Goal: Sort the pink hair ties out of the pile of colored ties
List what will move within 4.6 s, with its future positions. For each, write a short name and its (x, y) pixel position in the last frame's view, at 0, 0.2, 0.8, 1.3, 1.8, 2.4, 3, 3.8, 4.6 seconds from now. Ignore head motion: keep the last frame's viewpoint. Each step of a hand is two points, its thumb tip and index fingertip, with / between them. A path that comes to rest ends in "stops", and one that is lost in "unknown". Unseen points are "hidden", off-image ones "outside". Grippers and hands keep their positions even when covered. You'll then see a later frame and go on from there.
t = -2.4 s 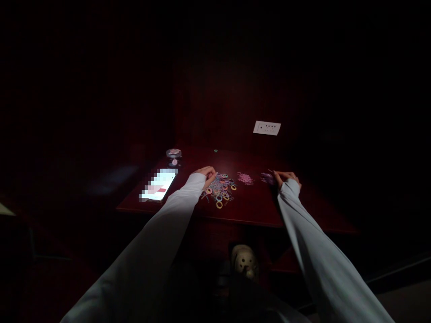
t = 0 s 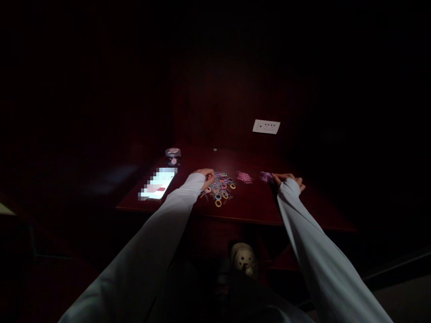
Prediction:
left hand: (213, 178)/(211, 180) (213, 177)/(211, 180) (210, 172)/(209, 175) (212, 173)/(212, 173) (214, 170)/(215, 174) (215, 172)/(216, 175) (218, 174)/(216, 180) (216, 170)/(219, 171) (222, 179)/(222, 174)
right hand: (274, 168)/(273, 177) (277, 169)/(276, 178) (245, 171)/(244, 172) (220, 180)/(220, 178) (216, 185)/(220, 181) (221, 174)/(221, 177) (222, 173)/(220, 175) stops

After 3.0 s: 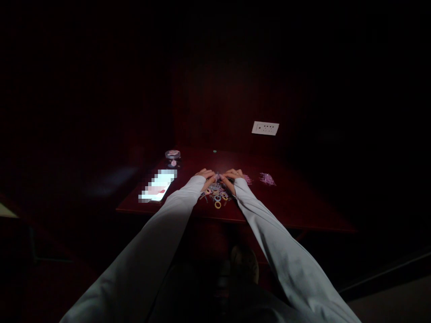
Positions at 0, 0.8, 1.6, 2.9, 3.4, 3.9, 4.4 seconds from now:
small purple hair tie: hidden hidden (220, 176) (222, 176) (225, 174) (275, 176) (270, 179)
left hand: (215, 176)/(214, 182) (213, 171)/(217, 172) (219, 180)/(219, 175) (218, 179)/(219, 180) (215, 177)/(215, 179) (213, 178)/(212, 181) (211, 179)/(211, 181)
right hand: (219, 175)/(217, 177) (218, 176)/(216, 179) (218, 174)/(215, 179) (221, 173)/(222, 178) (227, 171)/(228, 176) (277, 172)/(277, 180) (271, 173)/(272, 183)

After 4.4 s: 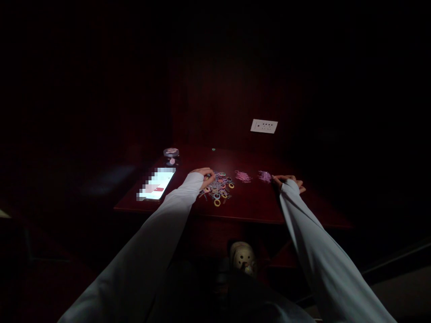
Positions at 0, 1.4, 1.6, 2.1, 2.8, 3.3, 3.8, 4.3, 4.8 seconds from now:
left hand: (213, 177)/(213, 179) (213, 176)/(212, 178) (211, 173)/(211, 176) (215, 180)/(218, 175) (209, 173)/(212, 173) (211, 176)/(212, 175) (206, 172)/(207, 176) (210, 172)/(207, 173) (210, 177)/(210, 175)
right hand: (272, 171)/(273, 181) (269, 168)/(267, 181) (245, 172)/(246, 180) (231, 173)/(226, 170) (223, 177)/(221, 175) (221, 178)/(219, 177) (222, 178)/(218, 177) (219, 178)/(219, 180) (216, 177)/(219, 181)

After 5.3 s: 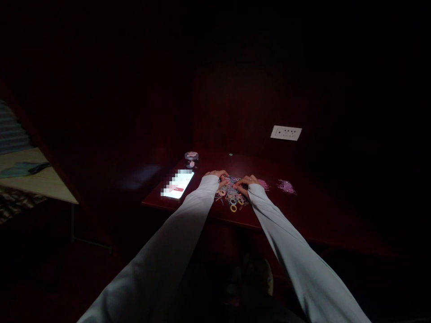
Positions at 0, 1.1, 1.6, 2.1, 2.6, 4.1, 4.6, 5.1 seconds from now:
left hand: (227, 181)/(227, 178) (229, 183)/(231, 182) (226, 182)/(230, 180) (229, 177)/(232, 178) (234, 182)/(235, 181) (234, 182)/(236, 180) (233, 180)/(233, 181) (233, 177)/(233, 178)
right hand: (232, 184)/(234, 186) (242, 182)/(238, 180) (235, 188)/(231, 183) (234, 182)/(235, 186) (237, 181)/(236, 182) stops

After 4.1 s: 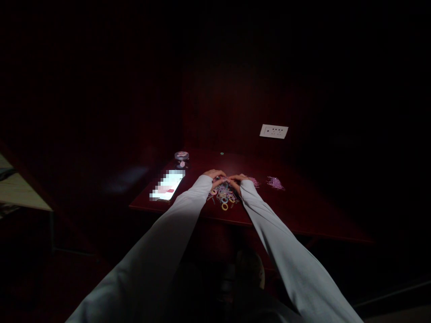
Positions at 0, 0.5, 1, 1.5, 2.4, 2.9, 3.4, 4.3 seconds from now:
left hand: (223, 180)/(225, 178) (222, 179)/(222, 179) (222, 175)/(222, 177) (223, 177)/(222, 178) (224, 178)/(223, 178) (223, 175)/(222, 176) (222, 179)/(221, 180) (222, 170)/(219, 175)

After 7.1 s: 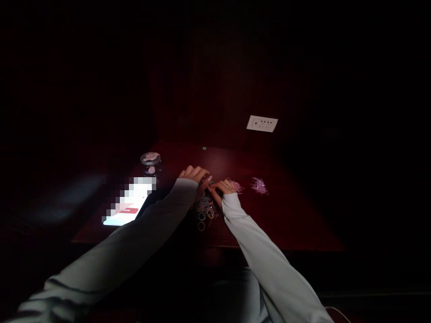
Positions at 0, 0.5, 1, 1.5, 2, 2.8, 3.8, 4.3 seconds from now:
small pink hair tie: (211, 185) (215, 182) (218, 184) (243, 181) (237, 186) hidden hidden hidden
left hand: (208, 177)/(209, 176) (211, 173)/(212, 181) (215, 178)/(214, 186) (207, 172)/(205, 177) (197, 166)/(196, 171) (192, 168)/(193, 174) (202, 176)/(201, 179) (198, 172)/(199, 175)
right hand: (209, 187)/(207, 189) (216, 182)/(215, 186) (218, 184)/(217, 187) (245, 180)/(245, 183) (240, 183)/(239, 186) (235, 177)/(230, 188) (225, 180)/(217, 183) (223, 180)/(219, 188)

